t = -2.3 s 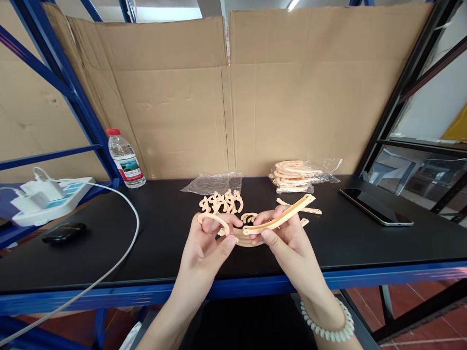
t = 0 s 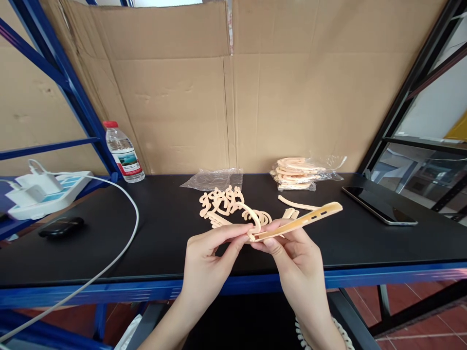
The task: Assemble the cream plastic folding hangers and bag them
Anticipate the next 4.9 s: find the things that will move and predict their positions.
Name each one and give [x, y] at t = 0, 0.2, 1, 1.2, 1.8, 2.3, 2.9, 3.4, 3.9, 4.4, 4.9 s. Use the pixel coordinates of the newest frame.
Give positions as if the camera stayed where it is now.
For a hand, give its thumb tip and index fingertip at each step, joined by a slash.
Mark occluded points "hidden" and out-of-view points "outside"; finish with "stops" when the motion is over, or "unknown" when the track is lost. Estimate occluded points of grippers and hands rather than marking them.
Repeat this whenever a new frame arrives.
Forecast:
cream hanger hook: [252, 213] [251, 223] [253, 219] [251, 219] [245, 208] [234, 200] [221, 188] [228, 191] [229, 195] [317, 180] [263, 183]
cream slotted hanger arm: [297, 224] [305, 226] [304, 227] [304, 226] [298, 219] [291, 210] [269, 199] [286, 193] [288, 193] [317, 200] [276, 191]
cream slotted hanger arm: [300, 205] [300, 205] [300, 205] [300, 205] [300, 205] [300, 205] [293, 187] [285, 205] [265, 248] [213, 207] [211, 215]
left hand: [247, 236]/[255, 229] [248, 239]/[258, 237] [246, 241]/[258, 235] [243, 242]/[256, 234] [249, 240]/[256, 228] [250, 232]/[248, 224] [237, 216]/[230, 209] [249, 215]/[242, 207] [243, 217]/[238, 207] [219, 209]/[187, 192] [233, 228]/[253, 223]
right hand: [265, 232]/[263, 230] [267, 236]/[267, 233] [266, 238]/[264, 236] [263, 237]/[263, 233] [265, 230]/[267, 226] [288, 229]/[277, 207] [293, 190]/[292, 188] [251, 216]/[235, 213] [244, 223]/[246, 212] [276, 200]/[278, 198] [258, 225]/[260, 231]

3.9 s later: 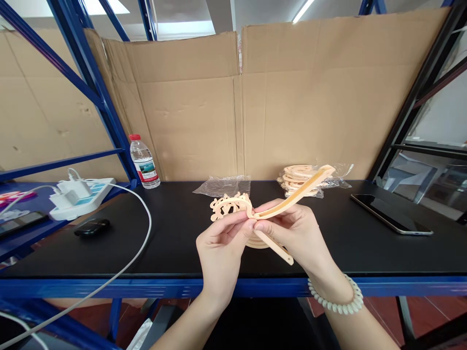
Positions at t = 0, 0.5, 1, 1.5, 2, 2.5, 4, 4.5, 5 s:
cream hanger hook: [241, 200] [321, 188] [271, 189] [278, 172] [279, 192] [290, 201] [290, 233] [285, 238] [283, 216]
cream slotted hanger arm: [294, 198] [321, 205] [283, 197] [293, 178] [287, 202] [299, 212] [304, 225] [304, 230] [294, 223]
cream slotted hanger arm: [274, 246] [229, 209] [226, 217] [225, 225] [225, 221] [229, 216] [233, 229] [231, 237] [236, 232]
left hand: [253, 220]/[249, 211] [232, 212]/[206, 196] [244, 230]/[262, 225] [251, 235]/[263, 234] [250, 240]/[266, 238] [251, 244]/[264, 232] [255, 240]/[255, 232] [257, 243]/[258, 243] [265, 246]/[260, 242]
right hand: [254, 225]/[256, 215] [283, 205]/[285, 204] [267, 227]/[269, 234] [280, 205]/[279, 210] [275, 228]/[269, 230] [266, 232]/[268, 233] [267, 245]/[264, 244] [267, 246]/[266, 244] [269, 248]/[265, 247]

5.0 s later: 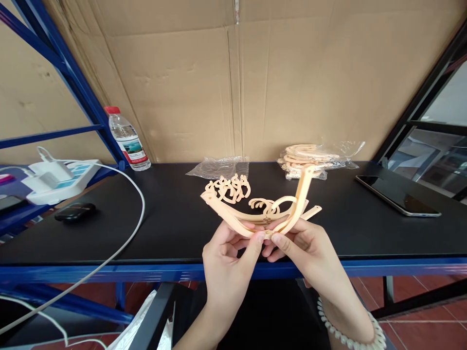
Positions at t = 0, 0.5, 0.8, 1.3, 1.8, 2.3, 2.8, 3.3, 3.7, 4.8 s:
cream hanger hook: [285, 199] [264, 181] [268, 179] [271, 172] [263, 185] [260, 192] [263, 192] [261, 195] [260, 198] [255, 199]
cream slotted hanger arm: [298, 207] [305, 210] [307, 215] [301, 198] [287, 199] [276, 203] [276, 212] [273, 214] [276, 216] [271, 217]
cream slotted hanger arm: [231, 219] [219, 219] [225, 220] [239, 203] [243, 203] [246, 212] [247, 216] [246, 219] [235, 212] [232, 214]
stack of cream hangers: [266, 216] [266, 216] [266, 216] [266, 216] [266, 216] [265, 208] [265, 198] [255, 199] [256, 216] [248, 219]
pile of small cream hanger end pieces: [228, 189] [228, 189] [228, 189] [228, 189] [228, 189] [228, 189] [228, 189] [228, 189] [229, 178] [263, 180]
left hand: [265, 232]/[258, 228] [246, 218]/[237, 219] [239, 215]/[222, 211] [242, 202]/[226, 196] [241, 198]/[235, 202] [247, 236]/[243, 217] [247, 221]/[240, 220] [234, 210]/[241, 214] [221, 191]/[237, 174] [259, 167]/[268, 161]
right hand: [268, 234]/[264, 233] [289, 209]/[282, 214] [311, 205]/[316, 197] [306, 193]/[306, 187] [291, 196]/[292, 200] [287, 240]/[281, 212] [282, 214]/[283, 218] [282, 220]/[275, 219] [290, 228]/[287, 225] [281, 227]/[280, 223]

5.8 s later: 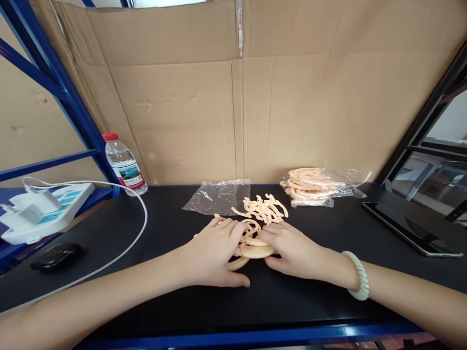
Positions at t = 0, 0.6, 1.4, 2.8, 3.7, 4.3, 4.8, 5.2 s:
cream hanger hook: [252, 224] [249, 227] [260, 224] hidden hidden [233, 193] [232, 183] [229, 178]
cream slotted hanger arm: [262, 251] [260, 254] [272, 235] [271, 232] [274, 225] [269, 224] [269, 220] [263, 216]
cream slotted hanger arm: [238, 250] [227, 248] hidden hidden hidden hidden hidden hidden
stack of cream hangers: [247, 251] [244, 251] [260, 242] [259, 238] [256, 235] stops
small curved cream hanger end piece: hidden hidden [282, 204] [292, 212] [303, 198] [299, 201] [297, 197] [293, 199]
left hand: [246, 287]/[251, 237] [229, 257]/[242, 231] [259, 242]/[259, 237] [255, 237]/[263, 239] [252, 230]/[258, 233] [241, 220]/[249, 224] [231, 217]/[246, 217] [220, 217]/[241, 214]
right hand: [269, 255]/[266, 254] [269, 258]/[266, 260] [279, 206]/[278, 210] [289, 209]/[289, 211] [300, 189]/[300, 198] [299, 199]/[296, 196] [301, 199]/[298, 196] [294, 202]/[298, 200]

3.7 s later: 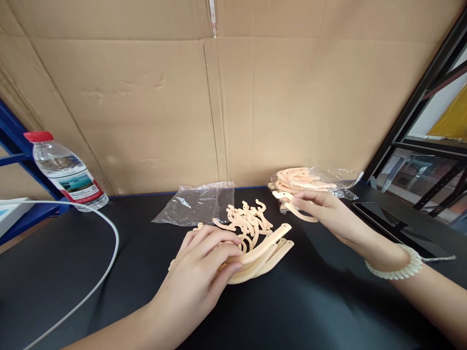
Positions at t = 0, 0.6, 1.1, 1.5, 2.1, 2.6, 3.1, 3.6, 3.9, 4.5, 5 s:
cream hanger hook: hidden [209, 208] [206, 198] [202, 190] [179, 180] [206, 181] [216, 188] [231, 196] [231, 205] [207, 203] [179, 229]
cream slotted hanger arm: [261, 247] [254, 246] [254, 244] [247, 237] [236, 236] [239, 240] [240, 234] [256, 240] [262, 250] [267, 264] [236, 297]
cream slotted hanger arm: hidden hidden hidden hidden [168, 223] [162, 208] [155, 217] [165, 229] [154, 253] [185, 277] [137, 335]
small curved cream hanger end piece: [293, 208] [289, 213] [287, 209] [283, 211] [296, 198] [293, 200] [293, 205] [313, 204] [306, 218] [349, 268] [336, 265]
left hand: [233, 256]/[241, 260] [219, 245]/[230, 248] [204, 244]/[224, 242] [190, 245]/[218, 239] [194, 231]/[216, 232] [205, 224]/[211, 228] [207, 240]/[225, 232] [224, 251]/[237, 241] [226, 266]/[242, 254] [301, 299]/[285, 275] [269, 289]/[269, 288]
right hand: [290, 199]/[290, 207] [290, 212]/[285, 206] [292, 212]/[288, 206] [284, 215]/[288, 211] [294, 195]/[294, 197] [295, 196]/[287, 196] [289, 203]/[277, 200] [299, 198]/[299, 217] [282, 225]/[274, 234] [300, 267]/[286, 261] [321, 272]/[298, 249]

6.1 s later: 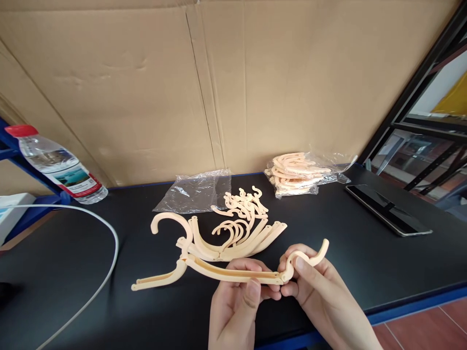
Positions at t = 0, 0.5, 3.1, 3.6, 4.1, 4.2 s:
cream hanger hook: [177, 218] [181, 216] [141, 272] [167, 224] [188, 210] [191, 209]
cream slotted hanger arm: [233, 275] [235, 272] [233, 280] [235, 278] [236, 281] [237, 284]
cream slotted hanger arm: [162, 280] [168, 258] [159, 255] [160, 263] [156, 295] [154, 302]
small curved cream hanger end piece: [306, 260] [305, 263] [322, 282] [330, 291] [322, 276] [326, 285]
right hand: [293, 252]/[285, 264] [289, 261]/[284, 267] [291, 284]/[294, 292] [290, 286]/[293, 290] [298, 282]/[289, 278] [303, 278]/[293, 279]

